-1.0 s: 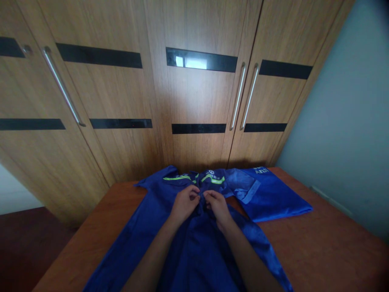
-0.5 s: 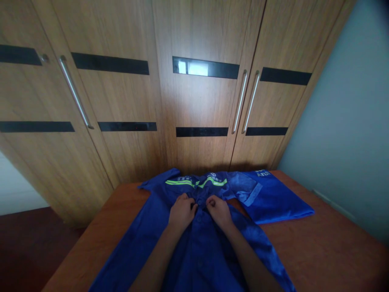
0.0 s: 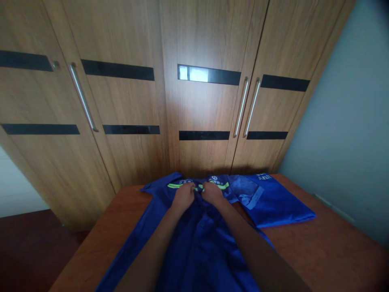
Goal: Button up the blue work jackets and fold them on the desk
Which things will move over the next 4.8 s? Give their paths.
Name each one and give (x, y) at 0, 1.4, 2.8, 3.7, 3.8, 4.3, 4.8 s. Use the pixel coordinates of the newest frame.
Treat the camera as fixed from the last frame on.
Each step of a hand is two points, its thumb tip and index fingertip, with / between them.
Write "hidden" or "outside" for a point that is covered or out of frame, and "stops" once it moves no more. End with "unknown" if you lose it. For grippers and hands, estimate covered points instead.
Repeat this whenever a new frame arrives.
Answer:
blue work jacket with neon stripe: (196, 237) (200, 227) (201, 228) stops
left hand: (194, 190)/(197, 188) (202, 175)/(205, 176) (204, 183)/(208, 185) (204, 182)/(204, 186) (205, 183)/(205, 185) (205, 184)/(205, 182) (208, 185)/(207, 187)
right hand: (204, 192)/(201, 190) (208, 173)/(207, 173) (206, 188)/(207, 185) (204, 190)/(202, 180) (206, 187)/(205, 180) (209, 185)/(209, 187) (210, 183)/(210, 185)

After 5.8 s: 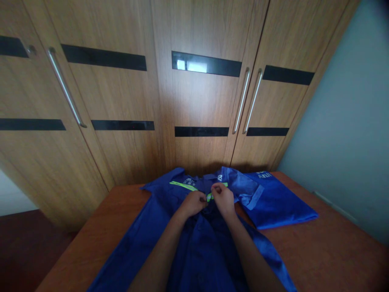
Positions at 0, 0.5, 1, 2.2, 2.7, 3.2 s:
blue work jacket with neon stripe: (198, 235) (198, 237) (195, 237) (190, 251) (190, 241) (188, 237)
left hand: (205, 205)/(207, 207) (199, 194)/(202, 196) (167, 195)/(161, 184) (134, 205)/(135, 210) unknown
right hand: (213, 189)/(211, 188) (211, 193)/(208, 192) (223, 194)/(220, 185) (235, 201)/(232, 204) (232, 183)/(228, 187) (244, 171)/(244, 176)

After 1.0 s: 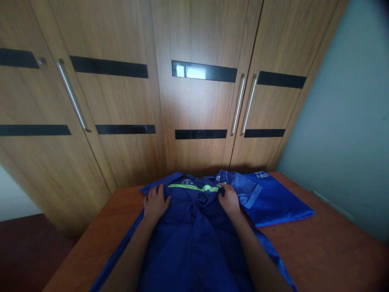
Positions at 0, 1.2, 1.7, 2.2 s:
blue work jacket with neon stripe: (196, 235) (191, 248) (191, 240) (189, 235)
left hand: (168, 195)/(163, 185) (137, 204)/(137, 210) unknown
right hand: (223, 194)/(219, 185) (233, 200)/(231, 203) (231, 183)/(227, 187) (242, 171)/(242, 176)

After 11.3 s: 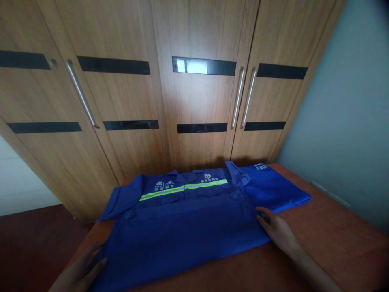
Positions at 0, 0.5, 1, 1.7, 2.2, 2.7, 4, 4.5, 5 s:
blue work jacket with neon stripe: (184, 222) (182, 224) (179, 226) (180, 222) (181, 221) (180, 222) (183, 223) (182, 232) (182, 231)
right hand: (259, 216)/(255, 210) (257, 220)/(254, 217) (241, 205)/(241, 205) (239, 196)/(237, 196) (242, 191)/(242, 188) (241, 198)/(240, 193) (207, 251)/(200, 227) (228, 272)/(221, 245) (240, 183)/(242, 183)

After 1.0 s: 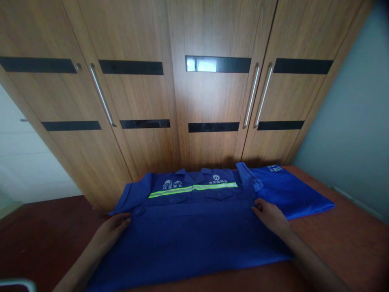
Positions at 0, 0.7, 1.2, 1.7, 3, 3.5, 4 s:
left hand: (132, 217)/(132, 216) (130, 218)/(130, 214) (129, 215)/(127, 210) (132, 221)/(131, 211) (206, 256)/(215, 231) (206, 280)/(215, 256) (206, 252)/(212, 226)
right hand: (254, 207)/(254, 207) (252, 198)/(250, 198) (256, 192)/(255, 190) (254, 199)/(252, 194) (219, 250)/(212, 226) (241, 274)/(234, 246) (253, 184)/(255, 184)

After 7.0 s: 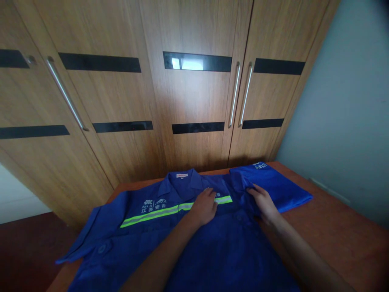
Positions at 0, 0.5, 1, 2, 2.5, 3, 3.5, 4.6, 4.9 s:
left hand: (217, 203)/(218, 194) (238, 203)/(227, 186) (209, 188)/(212, 180) (176, 193)/(174, 182) unknown
right hand: (245, 189)/(241, 187) (243, 185)/(240, 184) (227, 228)/(221, 209) (228, 234)/(224, 216) (208, 209)/(208, 200) (210, 213)/(208, 205) (210, 213)/(208, 205) (214, 194)/(217, 184) (213, 196)/(216, 185)

